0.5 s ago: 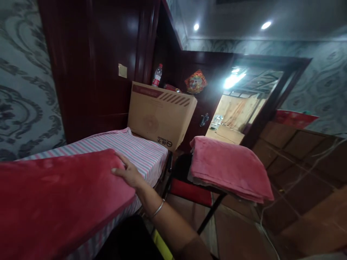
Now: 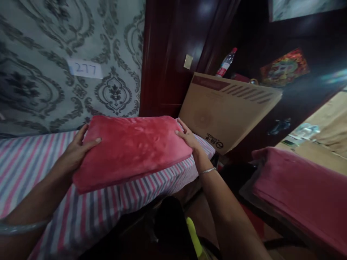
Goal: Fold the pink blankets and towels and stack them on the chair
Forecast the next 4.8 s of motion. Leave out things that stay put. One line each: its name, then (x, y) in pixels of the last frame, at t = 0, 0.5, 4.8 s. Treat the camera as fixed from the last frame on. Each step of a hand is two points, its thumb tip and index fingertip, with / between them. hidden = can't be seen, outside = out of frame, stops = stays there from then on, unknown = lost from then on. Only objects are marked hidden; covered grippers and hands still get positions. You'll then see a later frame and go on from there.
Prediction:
folded pink plush blanket: (134, 150) (135, 166) outside
left hand: (107, 139)/(92, 128) (113, 163)/(102, 151) (298, 137)/(290, 135)
right hand: (175, 132)/(176, 121) (170, 175)/(159, 184) unknown

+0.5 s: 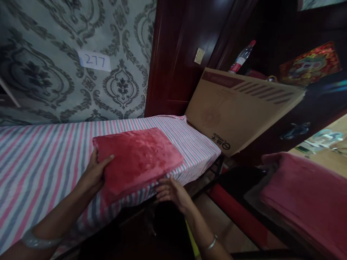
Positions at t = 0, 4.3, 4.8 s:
folded pink plush blanket: (138, 160) outside outside
left hand: (117, 156)/(107, 143) (320, 143)/(311, 140) (261, 140)/(255, 137)

